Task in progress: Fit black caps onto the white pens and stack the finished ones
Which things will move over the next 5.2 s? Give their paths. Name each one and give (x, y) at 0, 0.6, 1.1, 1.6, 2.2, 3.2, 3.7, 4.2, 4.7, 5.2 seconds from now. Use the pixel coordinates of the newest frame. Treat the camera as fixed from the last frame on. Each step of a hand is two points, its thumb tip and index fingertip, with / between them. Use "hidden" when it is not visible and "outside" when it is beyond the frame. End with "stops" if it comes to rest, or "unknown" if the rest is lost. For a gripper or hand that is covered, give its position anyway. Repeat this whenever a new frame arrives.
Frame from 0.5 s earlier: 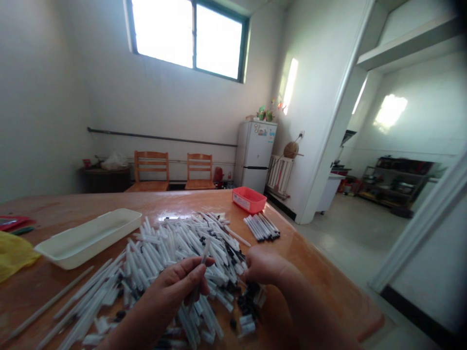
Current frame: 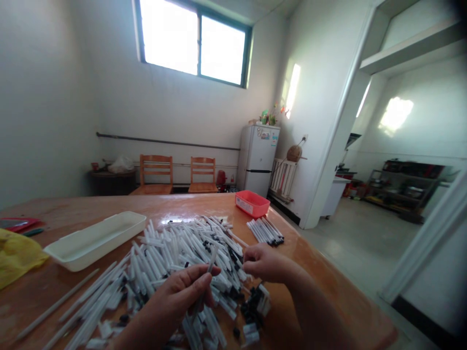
white pen barrel: (208, 274) (219, 277) (220, 277) (220, 278) (219, 276) (220, 279) (219, 277) (199, 261) (182, 254) (185, 256)
small black pen cap: hidden (231, 252) (231, 255) (229, 257) (229, 255) (229, 260) (227, 259) (198, 241) (183, 244) (187, 250)
left hand: (213, 275)/(220, 272) (220, 287)/(228, 286) (223, 289)/(231, 290) (224, 288)/(231, 293) (222, 286)/(227, 291) (224, 291)/(226, 302) (224, 289)/(228, 295) (211, 268)/(211, 273) (184, 250)/(185, 247) (182, 251)/(184, 248)
right hand: (247, 270)/(248, 273) (236, 252)/(233, 252) (235, 254)/(231, 255) (233, 255)/(231, 258) (230, 250)/(228, 255) (230, 249)/(228, 264) (230, 248)/(225, 262) (218, 257)/(220, 270) (211, 281)/(215, 284) (210, 284)/(214, 293)

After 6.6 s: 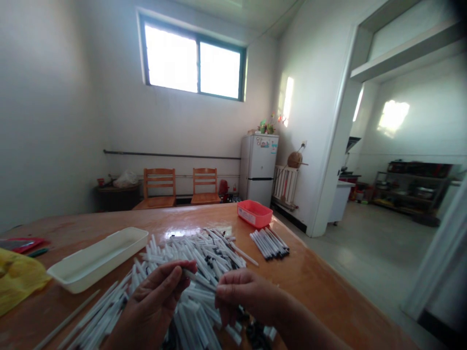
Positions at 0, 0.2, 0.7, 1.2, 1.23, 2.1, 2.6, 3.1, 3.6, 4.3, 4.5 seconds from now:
white pen barrel: (200, 280) (203, 276) (185, 273) (185, 273) (186, 273) (188, 275) (187, 275) (178, 273) stops
small black pen cap: (183, 270) (187, 263) (168, 266) (166, 265) (166, 265) (168, 266) (165, 267) (155, 269) hidden hidden hidden
translucent pen cap: hidden hidden hidden hidden hidden hidden (262, 283) (226, 263) (215, 272) (210, 273) (210, 275)
left hand: (181, 270)/(184, 265) (189, 270)/(194, 259) (186, 268)/(188, 265) (185, 268)/(187, 265) (185, 268)/(187, 265) (185, 268)/(188, 267) (184, 268)/(187, 267) (176, 265)/(177, 264) (174, 266)/(174, 265) (173, 265)/(170, 266) (175, 265)/(174, 267)
right hand: (219, 291)/(219, 307) (217, 289)/(217, 303) (263, 287)/(265, 289) (272, 297)/(271, 294) (272, 297)/(271, 294) (278, 310)/(275, 307) (269, 289)/(269, 286) (226, 262)/(227, 255) (218, 277)/(222, 267) (213, 270)/(215, 275) (211, 271)/(213, 277)

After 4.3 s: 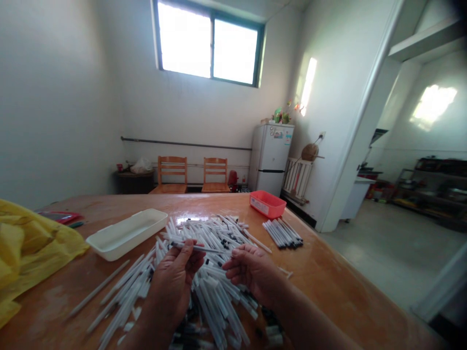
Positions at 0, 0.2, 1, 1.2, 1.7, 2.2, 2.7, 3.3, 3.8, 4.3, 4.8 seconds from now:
white pen barrel: (199, 249) (201, 249) (205, 251) (206, 252) (205, 253) (205, 249) (221, 257) (252, 229) (285, 227) hidden hidden
left hand: (196, 243)/(193, 244) (199, 243)/(197, 245) (207, 248)/(205, 251) (208, 248)/(205, 250) (207, 249)/(204, 252) (209, 247)/(206, 243) (209, 257)/(216, 243) (212, 255)/(210, 235) (211, 257)/(208, 241) (211, 257)/(208, 244) (213, 257)/(209, 247)
right hand: (234, 251)/(235, 256) (232, 251)/(232, 258) (234, 248)/(234, 257) (234, 248)/(234, 257) (234, 248)/(234, 257) (231, 249)/(229, 258) (239, 249)/(237, 262) (261, 233)/(260, 238) (291, 234)/(291, 237) (289, 240)/(290, 243) (272, 241)/(271, 242)

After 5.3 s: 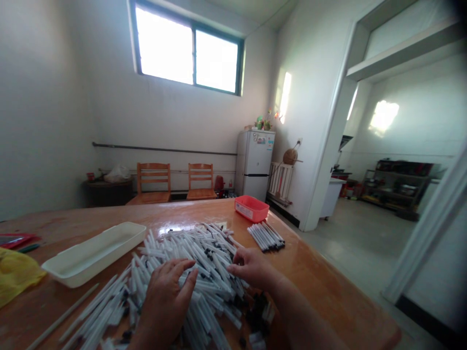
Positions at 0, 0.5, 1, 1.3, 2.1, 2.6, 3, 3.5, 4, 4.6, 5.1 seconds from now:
white pen barrel: hidden hidden (232, 255) (217, 264) (193, 266) (190, 266) (190, 265) (196, 271) (194, 275) (204, 279) (200, 278)
thin black ink refill: hidden hidden hidden hidden hidden (233, 254) (231, 241) (231, 244) (230, 252) (221, 265) hidden
left hand: (198, 272)/(197, 265) (202, 274)/(201, 269) (203, 271)/(204, 266) (202, 266)/(206, 261) (192, 259)/(195, 260) (190, 259)/(194, 259) (193, 262)/(196, 256) (204, 273)/(207, 264) (203, 276)/(206, 265) (211, 282)/(215, 272) (210, 279)/(213, 269)
right hand: (232, 270)/(235, 268) (233, 267)/(237, 269) (242, 260)/(246, 265) (231, 272)/(237, 276) (238, 268)/(245, 267) (242, 263)/(244, 267) (249, 243)/(250, 249) (257, 237)/(260, 241) (255, 240)/(259, 245) (237, 253)/(233, 256) (251, 276)/(250, 278)

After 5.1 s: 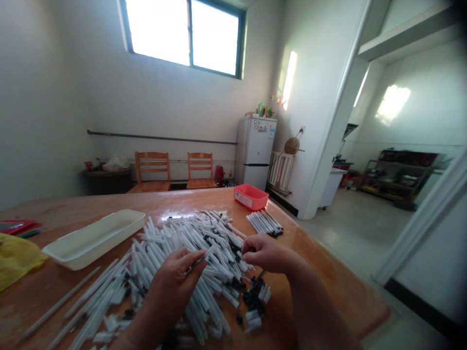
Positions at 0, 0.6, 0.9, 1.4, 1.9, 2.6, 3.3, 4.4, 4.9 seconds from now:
white pen barrel: (197, 262) (195, 260) (194, 260) (198, 260) (202, 262) (203, 263) (204, 263) stops
small black pen cap: hidden hidden hidden (231, 248) (224, 243) (222, 246) (220, 249) stops
left hand: (207, 263)/(210, 253) (205, 262)/(208, 252) (204, 261)/(208, 252) (207, 263)/(212, 253) (209, 265)/(213, 258) (209, 266)/(214, 260) (210, 268)/(216, 263) (210, 267)/(215, 270) (209, 267)/(212, 271)
right hand: (248, 260)/(246, 262) (256, 278)/(261, 278) (256, 281)/(260, 280) (235, 255)/(231, 252) (227, 241)/(226, 240) (223, 248)/(224, 246) (222, 252)/(223, 249) (218, 247)/(230, 263) (219, 250)/(224, 258)

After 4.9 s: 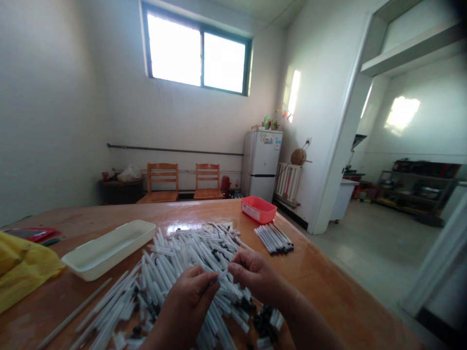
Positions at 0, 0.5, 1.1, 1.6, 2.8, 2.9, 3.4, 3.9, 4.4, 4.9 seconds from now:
white pen barrel: (217, 277) (215, 278) (216, 276) (217, 277) (218, 275) (219, 276) (198, 268) (188, 277) (185, 278) (183, 276)
left hand: (219, 284)/(223, 289) (219, 284)/(221, 291) (219, 283)/(222, 288) (218, 284)/(221, 288) (218, 285)/(222, 284) (218, 285)/(222, 282) (208, 270)/(209, 264) (193, 258)/(175, 237) (187, 255)/(176, 239) (180, 255)/(166, 242)
right hand: (229, 266)/(234, 275) (230, 265)/(232, 273) (230, 266)/(233, 275) (234, 259)/(234, 276) (230, 264)/(243, 279) (229, 264)/(243, 279) (242, 264)/(251, 275) (263, 299)/(259, 299) (263, 299)/(260, 300) (257, 290)/(256, 289)

